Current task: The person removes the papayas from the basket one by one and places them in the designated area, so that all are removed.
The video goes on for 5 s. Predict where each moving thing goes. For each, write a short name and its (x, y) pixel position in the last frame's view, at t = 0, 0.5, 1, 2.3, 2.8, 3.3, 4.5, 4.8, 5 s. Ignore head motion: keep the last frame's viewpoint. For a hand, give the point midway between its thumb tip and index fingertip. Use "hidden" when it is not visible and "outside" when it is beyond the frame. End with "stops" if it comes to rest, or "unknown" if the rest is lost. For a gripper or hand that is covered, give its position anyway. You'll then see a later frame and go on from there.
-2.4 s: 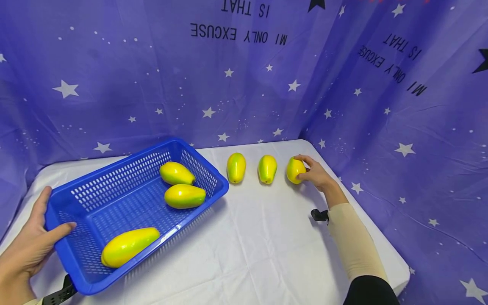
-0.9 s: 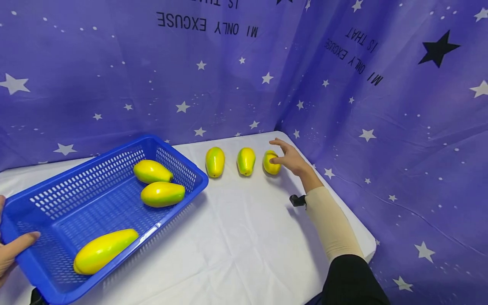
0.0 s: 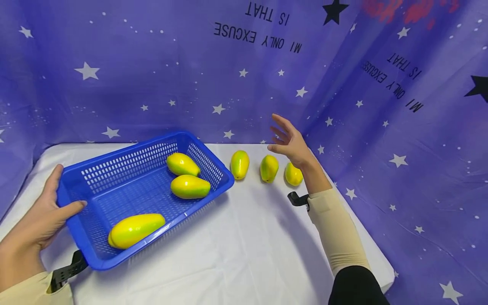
yellow-green papaya: (136, 230) (136, 230) (136, 230) (136, 230) (136, 230) (135, 232) (131, 231) (124, 204) (123, 180)
right hand: (270, 131) (236, 121) (199, 115) (113, 175) (122, 208) (125, 221) (120, 226) (114, 201) (117, 176)

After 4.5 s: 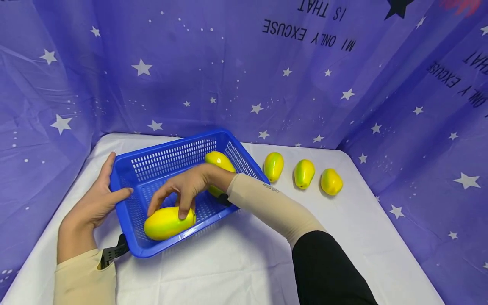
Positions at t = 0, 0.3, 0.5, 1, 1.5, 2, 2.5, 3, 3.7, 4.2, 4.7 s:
yellow-green papaya: (169, 223) (164, 197) (165, 174) (199, 144) (237, 141) (265, 153) (285, 174) (283, 199) (282, 205) (282, 205) (280, 209)
right hand: (162, 218) (159, 194) (163, 171) (200, 140) (241, 137) (270, 150) (289, 173) (286, 197) (283, 203) (285, 203) (301, 181)

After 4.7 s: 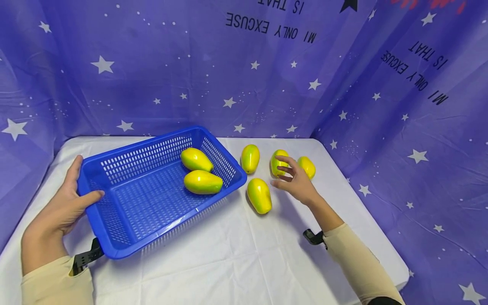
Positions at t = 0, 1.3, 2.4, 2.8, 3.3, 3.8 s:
yellow-green papaya: (203, 182) (203, 182) (182, 189) (167, 191) (141, 199) (134, 210)
right hand: (273, 170) (205, 153) (168, 184) (151, 184) (130, 192) (122, 206)

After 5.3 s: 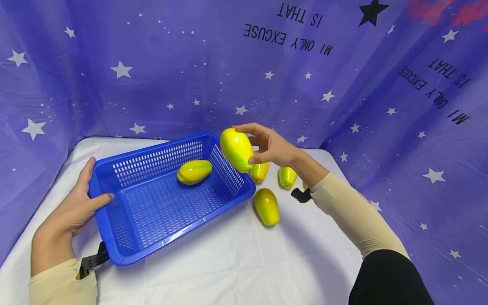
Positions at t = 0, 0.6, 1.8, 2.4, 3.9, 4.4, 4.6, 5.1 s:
yellow-green papaya: (237, 150) (291, 166) (303, 203) stops
right hand: (241, 145) (291, 163) (298, 198) (300, 177) (205, 136) (179, 145) (177, 158) (182, 170)

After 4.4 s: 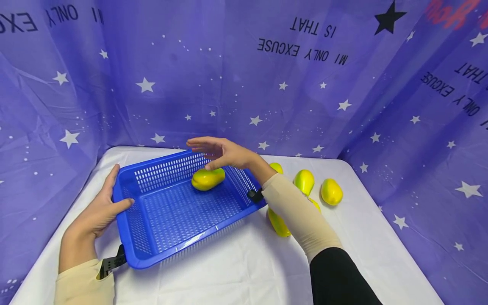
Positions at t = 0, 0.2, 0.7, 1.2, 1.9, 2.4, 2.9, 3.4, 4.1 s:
yellow-green papaya: (208, 178) (208, 178) (214, 177) (220, 193) (220, 182) (231, 173) (252, 162) (276, 166) (323, 193)
right hand: (195, 155) (193, 167) (198, 179) (204, 194) (203, 180) (217, 166) (240, 154) (268, 158) (318, 184)

